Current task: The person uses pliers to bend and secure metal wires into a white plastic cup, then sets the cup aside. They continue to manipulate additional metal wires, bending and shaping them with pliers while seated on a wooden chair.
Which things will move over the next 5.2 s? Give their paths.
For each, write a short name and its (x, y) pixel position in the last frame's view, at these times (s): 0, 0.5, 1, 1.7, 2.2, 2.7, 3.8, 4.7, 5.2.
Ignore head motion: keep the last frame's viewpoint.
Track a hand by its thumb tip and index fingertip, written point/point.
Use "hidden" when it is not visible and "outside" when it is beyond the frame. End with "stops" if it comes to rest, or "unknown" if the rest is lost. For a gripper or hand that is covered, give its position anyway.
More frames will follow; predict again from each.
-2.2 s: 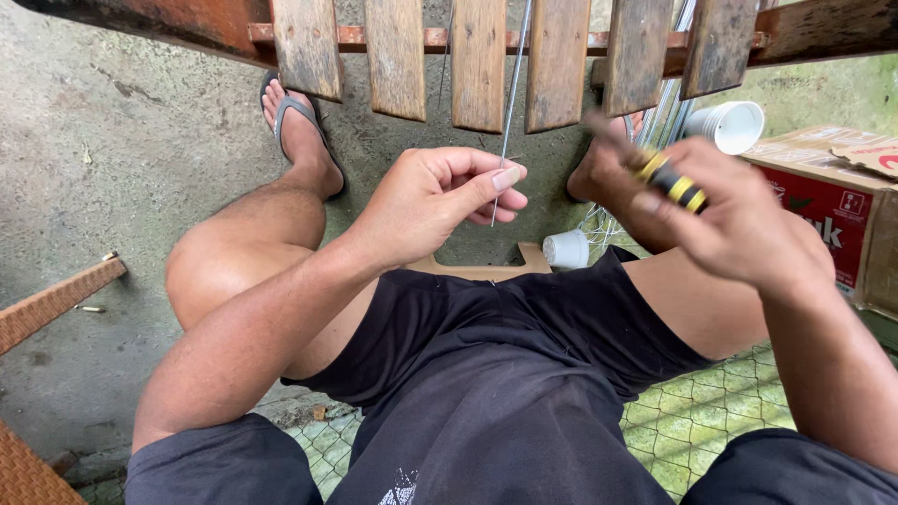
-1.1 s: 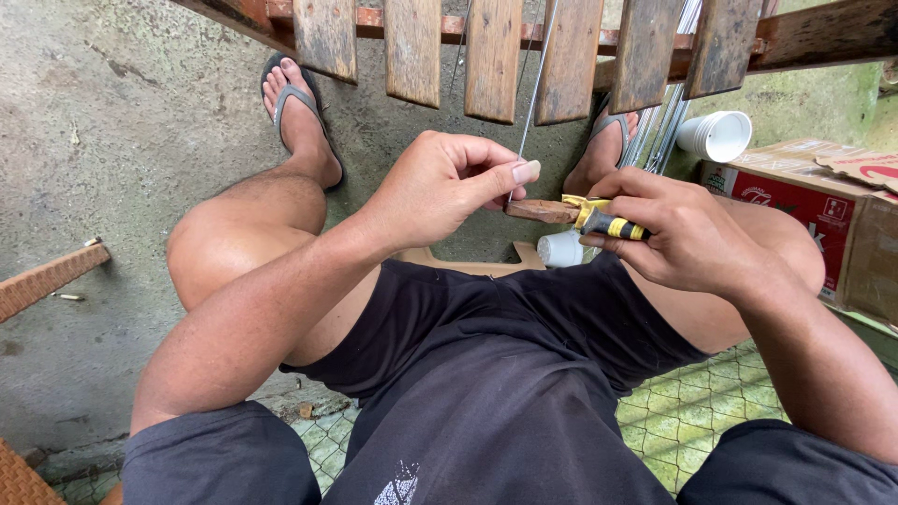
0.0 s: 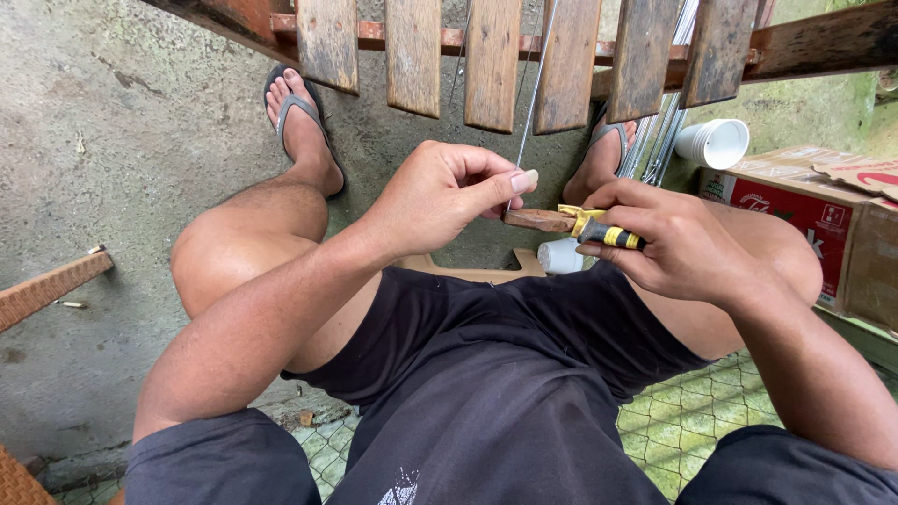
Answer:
rusty pliers with yellow-black handles: (572, 224) (574, 224) (573, 224) (570, 225) (561, 208) (565, 212) (572, 214) (584, 242) (569, 241)
thin metal wire: (533, 95) (534, 91) (533, 96) (539, 77) outside (542, 47) (548, 56) (542, 73) (536, 67)
left hand: (524, 178)/(529, 192) (523, 179)/(529, 191) (523, 179)/(530, 191) (519, 181)/(522, 193) (512, 164)/(516, 177) (517, 171)/(518, 183) (523, 177)/(518, 186) (522, 183)/(527, 182) (516, 181)/(516, 185)
right hand: (593, 254)/(586, 232) (594, 254)/(586, 230) (591, 255)/(584, 231) (585, 252)/(584, 198) (572, 235)/(569, 198) (578, 239)/(577, 209) (604, 204)/(605, 183) (595, 266)/(603, 286) (593, 237)/(612, 277)

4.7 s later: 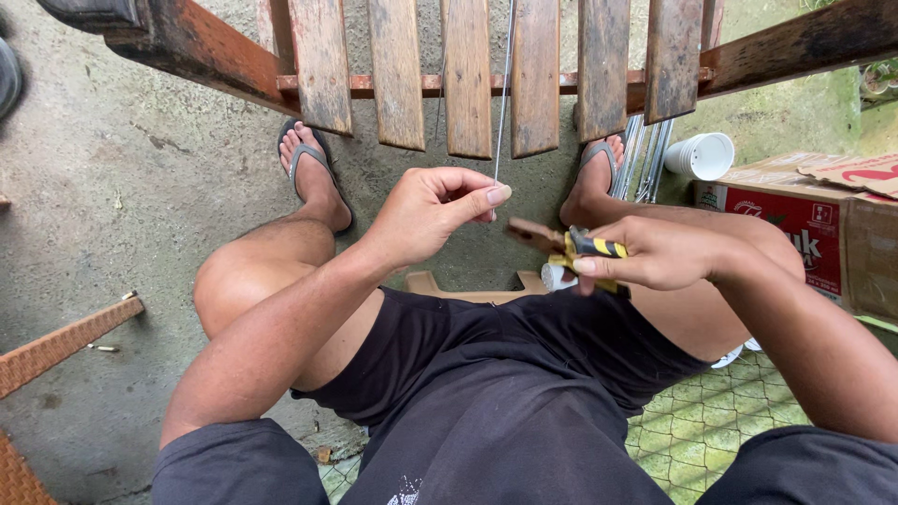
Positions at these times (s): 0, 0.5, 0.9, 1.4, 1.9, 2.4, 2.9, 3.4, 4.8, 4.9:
rusty pliers with yellow-black handles: (565, 248) (549, 244) (552, 234) (555, 226) (555, 227) (549, 217) (555, 218) (654, 65) (669, 70) (669, 70)
thin metal wire: (504, 98) (484, 59) (494, 54) (511, 46) (521, 57) (514, 70) (524, 59) (520, 50) outside outside
thin metal wire: (442, 73) (442, 73) (442, 73) (442, 73) (442, 73) (442, 73) hidden hidden outside outside
left hand: (496, 195)/(503, 195) (490, 193)/(494, 198) (491, 196)/(493, 200) (491, 195)/(494, 202) (495, 192)/(490, 201) (494, 190)/(490, 197) (486, 185)/(484, 190) (488, 188)/(491, 183) (509, 175)/(515, 182) (510, 174)/(515, 181)
right hand: (576, 269)/(589, 290) (571, 242)/(595, 279) (571, 233)/(606, 268) (567, 234)/(609, 256) (565, 270)/(595, 261) (565, 248)/(583, 229) (561, 243)/(583, 231) (608, 78)/(663, 60) outside outside

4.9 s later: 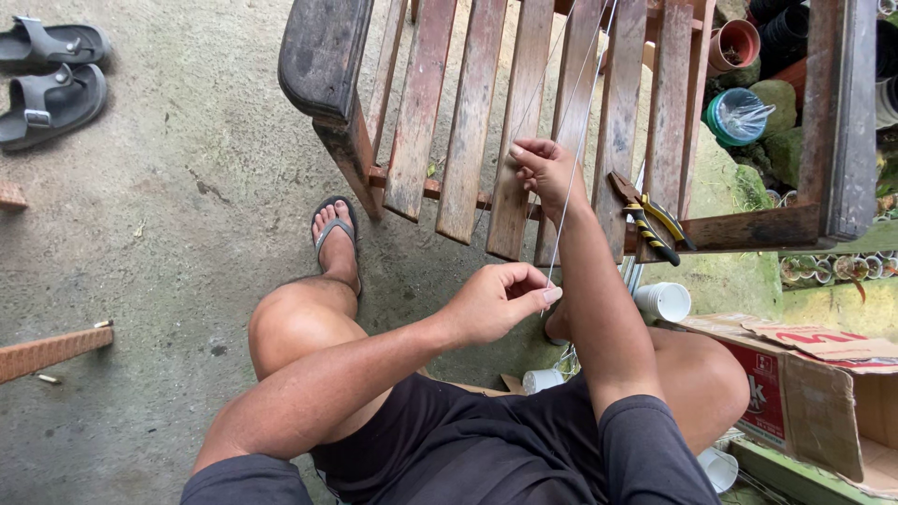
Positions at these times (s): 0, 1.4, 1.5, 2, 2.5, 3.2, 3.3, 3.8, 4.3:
thin metal wire: (579, 140) (545, 168) (534, 171) (530, 172) (550, 140) stops
thin metal wire: (539, 81) (644, 121) (617, 151) (584, 211) (581, 204) (561, 168) (559, 171) (560, 183) (559, 206)
left hand: (553, 295)/(552, 301) (498, 237)/(505, 230) (497, 238)/(498, 225) (484, 240)/(484, 214) (510, 237)/(512, 218) (522, 266)/(532, 255) (522, 265)/(532, 255) (518, 268)/(529, 260) (524, 280)/(535, 272)
right hand: (504, 135)/(506, 131) (624, 119)/(617, 130) (606, 124)/(599, 135) (575, 128)/(570, 140) (571, 132)/(565, 142) (565, 187)/(563, 184) (568, 210)/(570, 207) (573, 231)/(581, 245) (772, 317)/(769, 328)

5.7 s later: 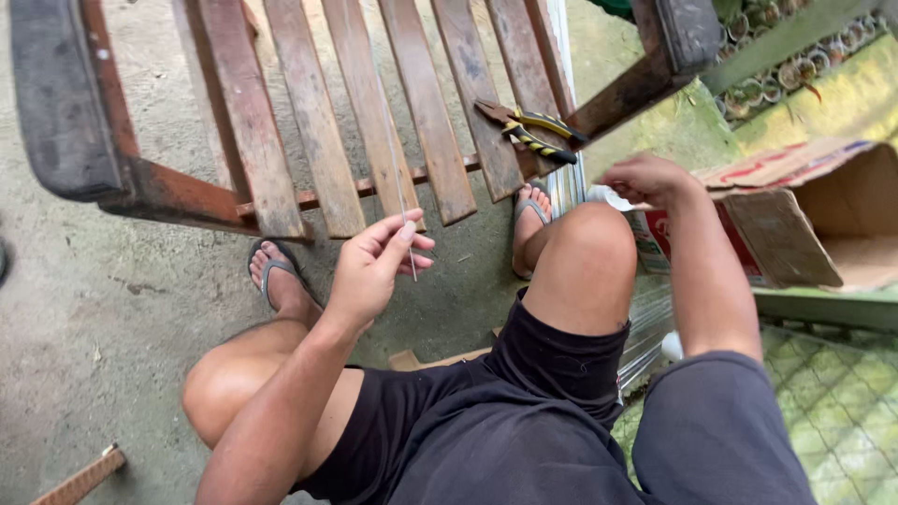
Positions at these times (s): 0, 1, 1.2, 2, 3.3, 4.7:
rusty pliers with yellow-black handles: (525, 130) (525, 130) (525, 130) (505, 102) (530, 105) (498, 265)
thin metal wire: (391, 140) (396, 77) (398, 82) (404, 65) (427, 171) (426, 184)
left hand: (407, 229)/(420, 213) (415, 202)/(427, 183) (418, 210)/(431, 190) (430, 204)/(443, 191) (433, 237)/(449, 222) (437, 245)/(451, 235)
right hand: (590, 168)/(610, 174) (509, 66)/(506, 45) (513, 97)/(518, 62) (504, 124)/(519, 74) (541, 118)/(539, 104) (520, 288)/(517, 268)

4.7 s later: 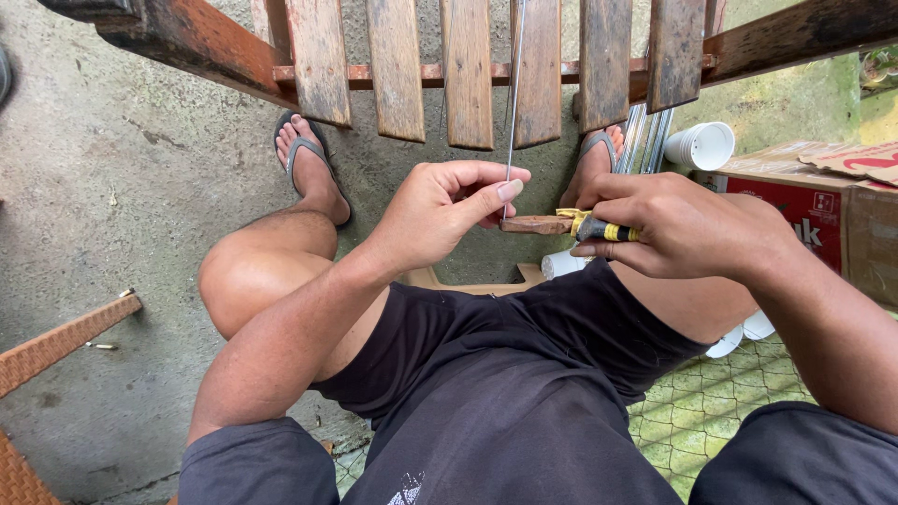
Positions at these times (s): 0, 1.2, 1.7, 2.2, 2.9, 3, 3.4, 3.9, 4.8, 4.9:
right hand: (589, 257)/(590, 231) (582, 261)/(585, 236) (581, 267)/(580, 240) (585, 264)/(583, 235) (592, 258)/(594, 230) (592, 254)/(586, 227) (588, 247)/(592, 229) (593, 248)/(598, 229) (600, 205)/(617, 211) (599, 203)/(617, 210)

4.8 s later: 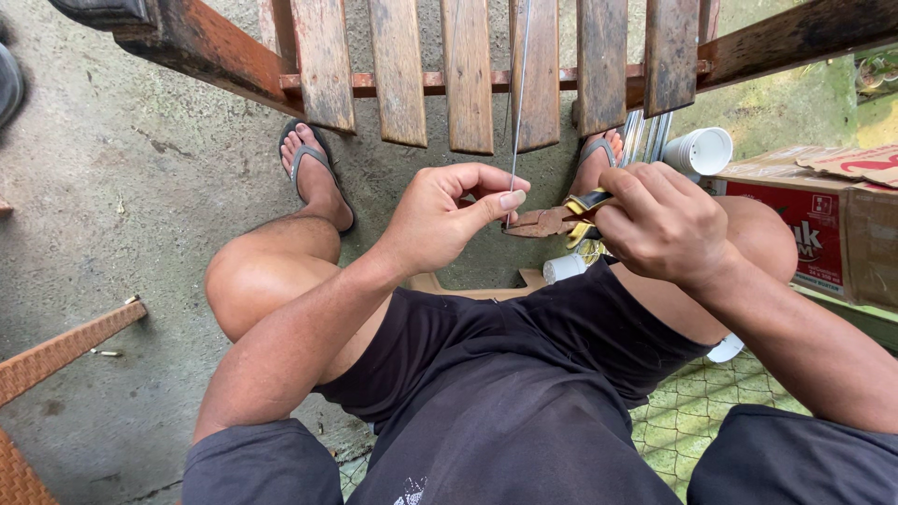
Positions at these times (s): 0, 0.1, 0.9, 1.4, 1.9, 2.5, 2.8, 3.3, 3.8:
rusty pliers with yellow-black handles: (571, 219) (571, 217) (561, 252) (561, 245) (561, 244) (558, 241) (557, 240) (548, 234) (545, 226)
thin metal wire: (519, 109) (519, 107) (499, 111) (498, 101) (497, 107) (496, 107) (500, 97) (498, 104) (498, 82)
left hand: (514, 199)/(522, 190) (511, 198)/(520, 190) (492, 195)/(503, 184) (490, 196)/(502, 184) (488, 199)/(499, 188) (488, 200)/(498, 192) (493, 199)/(499, 193) (493, 202)/(497, 194) (490, 198)/(494, 186)
right hand: (603, 206)/(620, 213) (602, 205)/(620, 211) (574, 254)/(601, 284) (570, 239)/(603, 274) (563, 231)/(605, 266) (566, 267)/(591, 279) (566, 279)/(592, 274) (561, 275)/(591, 256) (557, 261)/(574, 240)

